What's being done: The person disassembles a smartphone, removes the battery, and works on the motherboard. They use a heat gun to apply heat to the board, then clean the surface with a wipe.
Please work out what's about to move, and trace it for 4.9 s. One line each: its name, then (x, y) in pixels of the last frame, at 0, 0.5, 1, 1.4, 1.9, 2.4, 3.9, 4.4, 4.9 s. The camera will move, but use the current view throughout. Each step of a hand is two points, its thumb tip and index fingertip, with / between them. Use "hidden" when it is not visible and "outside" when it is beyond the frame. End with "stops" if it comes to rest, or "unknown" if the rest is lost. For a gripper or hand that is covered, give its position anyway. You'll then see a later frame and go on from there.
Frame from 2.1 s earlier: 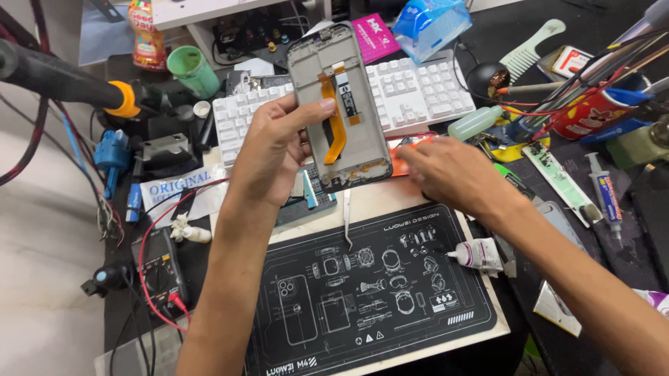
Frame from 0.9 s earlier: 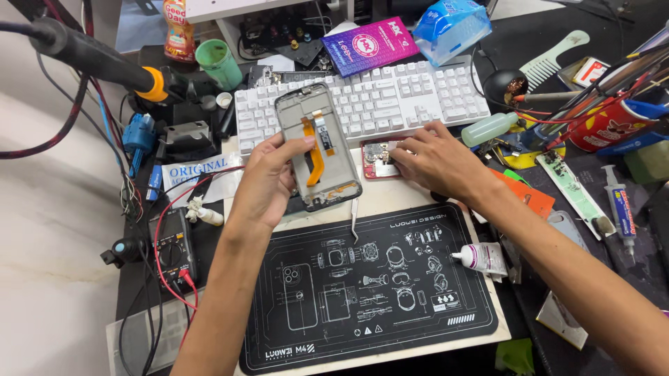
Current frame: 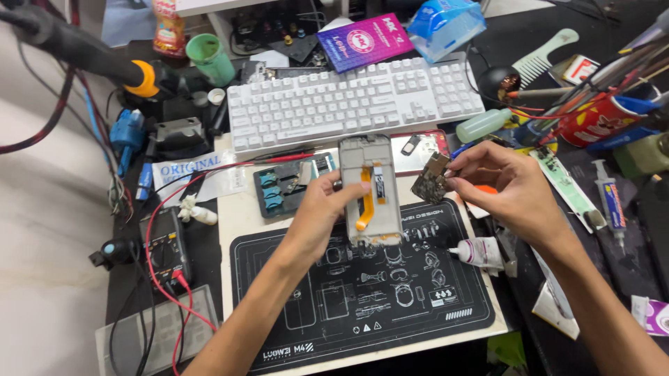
phone frame with orange flex cable: (370, 191) (407, 232) (409, 236) (415, 242) (416, 250) (412, 242) (415, 247) stops
phone motherboard: (433, 178) (455, 211) (445, 201) (453, 189) (423, 202) (421, 197) (416, 206) stops
left hand: (366, 186)/(375, 178) (407, 231)/(413, 204) (410, 232)/(414, 205) (413, 240)/(419, 212) (415, 240)/(422, 225) (415, 241)/(419, 215) (407, 225)/(419, 225) stops
right hand: (452, 184)/(455, 170) (470, 203)/(453, 179) (464, 213)/(457, 179) (483, 196)/(473, 182) (456, 202)/(447, 192) (452, 199)/(445, 190) (441, 205)/(436, 196) (443, 206)/(439, 199) (442, 207)/(439, 202)

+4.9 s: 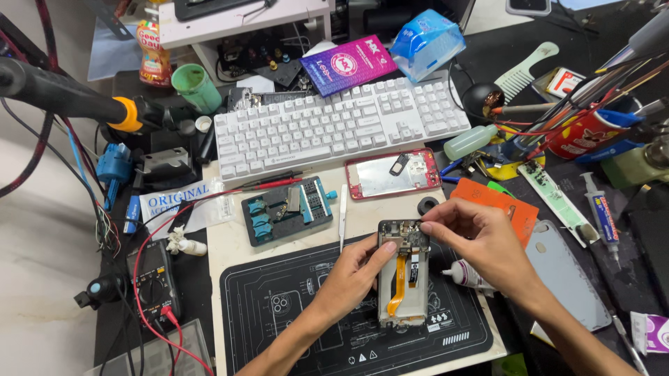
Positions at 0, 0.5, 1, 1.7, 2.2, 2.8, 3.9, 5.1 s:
phone frame with orange flex cable: (403, 273) (401, 274) (403, 277) (407, 270) (476, 252) (530, 238) (463, 250) (515, 230)
phone motherboard: (402, 235) (399, 234) (402, 237) (402, 230) (476, 205) (535, 186) (460, 206) (496, 191)
left hand: (393, 246)/(409, 250) (388, 242)/(404, 249) (395, 250)/(405, 255) (394, 243)/(405, 246) (462, 216)/(471, 222) (519, 194)/(522, 207) (450, 217)/(460, 225) (427, 254)/(438, 240)
right hand: (428, 229)/(425, 223) (422, 235)/(416, 220) (419, 241)/(417, 241) (431, 223)/(427, 223) outside outside (577, 166)/(590, 138) (523, 205)/(514, 186)

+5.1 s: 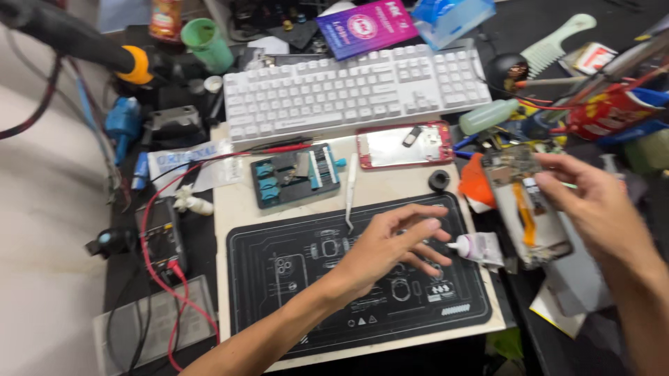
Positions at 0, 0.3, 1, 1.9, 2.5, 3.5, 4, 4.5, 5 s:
phone frame with orange flex cable: (526, 207) (539, 205) (463, 232) (448, 228) (466, 242) stops
phone motherboard: (510, 166) (523, 161) (448, 191) (435, 187) (455, 206) (461, 207) stops
left hand: (433, 223)/(445, 212) (420, 220)/(435, 216) (442, 202)/(450, 208) (428, 201)/(439, 202) (452, 221)/(464, 220) (454, 226)/(463, 223) stops
right hand: (538, 181)/(529, 161) (555, 181)/(546, 161) (482, 220)/(466, 199) (468, 232)/(476, 190) (462, 232)/(453, 214) (465, 230)/(463, 221) (465, 230)/(455, 213) (465, 230)/(455, 209) (466, 229)/(454, 207)

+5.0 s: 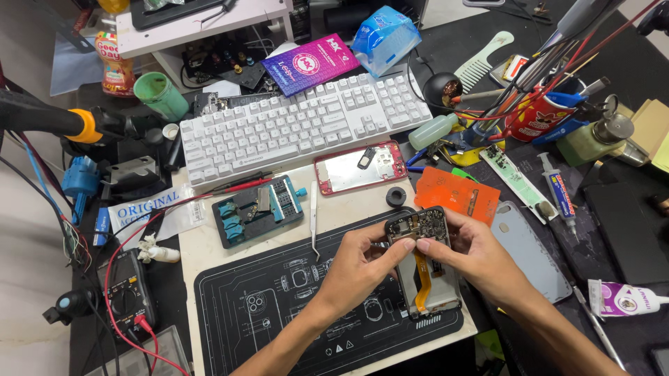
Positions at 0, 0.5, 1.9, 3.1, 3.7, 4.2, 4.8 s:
phone frame with orange flex cable: (423, 261) (422, 263) (419, 252) (418, 239) (429, 254) stops
phone motherboard: (417, 227) (416, 228) (417, 230) (399, 210) (395, 236) stops
left hand: (410, 245)/(420, 242) (409, 244)/(417, 244) (408, 251)/(411, 242) (396, 235)/(403, 228) (408, 254)/(413, 249) (406, 253)/(409, 250) (404, 253)/(407, 251)
right hand: (423, 243)/(410, 224) (421, 247)/(412, 226) (423, 251)/(418, 232) (422, 255)/(419, 236) (434, 268)/(432, 240) (428, 267)/(430, 238) (425, 267)/(427, 241)

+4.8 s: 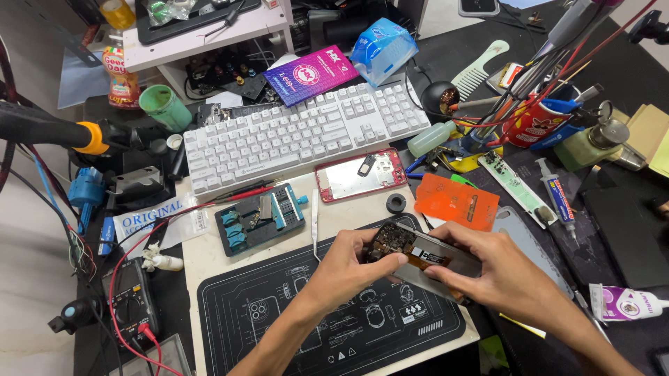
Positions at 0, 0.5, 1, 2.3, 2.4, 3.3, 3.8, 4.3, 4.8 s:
phone frame with orange flex cable: (423, 259) (423, 258) (421, 261) (423, 258) (422, 256) (426, 258) (429, 264) (472, 228) (484, 218)
phone motherboard: (392, 242) (391, 242) (389, 244) (391, 241) (390, 239) (396, 246) (397, 249) (442, 205) (461, 192)
left hand: (403, 259)/(406, 257) (404, 259)/(406, 257) (402, 261)/(402, 261) (403, 260)/(403, 260) (402, 257)/(405, 253) (400, 254)/(401, 264) (403, 260)/(404, 266) (402, 260)/(416, 248) (375, 275)/(368, 286)
right hand: (424, 272)/(425, 246) (424, 272)/(425, 247) (424, 275)/(426, 247) (425, 271)/(426, 242) (422, 270)/(426, 239) (413, 286)/(422, 216) (438, 242)/(439, 247) (485, 203)/(474, 206) (500, 197)/(501, 197)

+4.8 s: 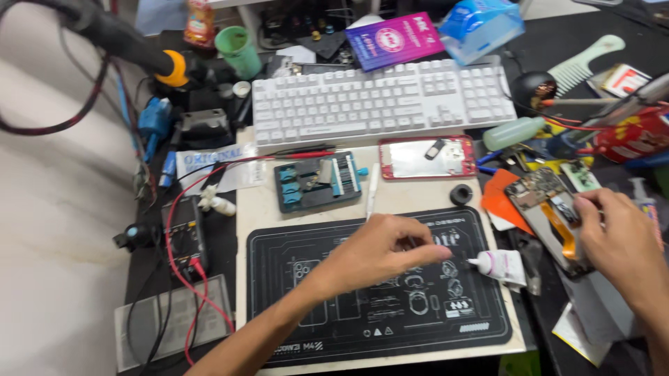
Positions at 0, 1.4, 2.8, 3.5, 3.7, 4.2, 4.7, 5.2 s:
phone motherboard: (536, 189) (524, 183) stops
small circuit board with metal shield: (320, 175) (317, 175) (363, 198) (363, 195) (357, 195) (351, 184) (346, 181) (317, 195)
left hand: (444, 255)/(429, 264) (307, 184)/(302, 177) (350, 203)/(348, 187) (345, 206)/(348, 182) (342, 201)/(343, 179) (345, 211)/(337, 203) (275, 194)/(277, 165) (298, 207)/(301, 170)
right hand: (584, 202)/(584, 202) (326, 182)/(319, 154) (371, 204)/(364, 181) (368, 202)/(365, 190) (367, 210)/(364, 188) (358, 186)/(343, 173) (343, 204)/(338, 172) (319, 218)/(314, 180)

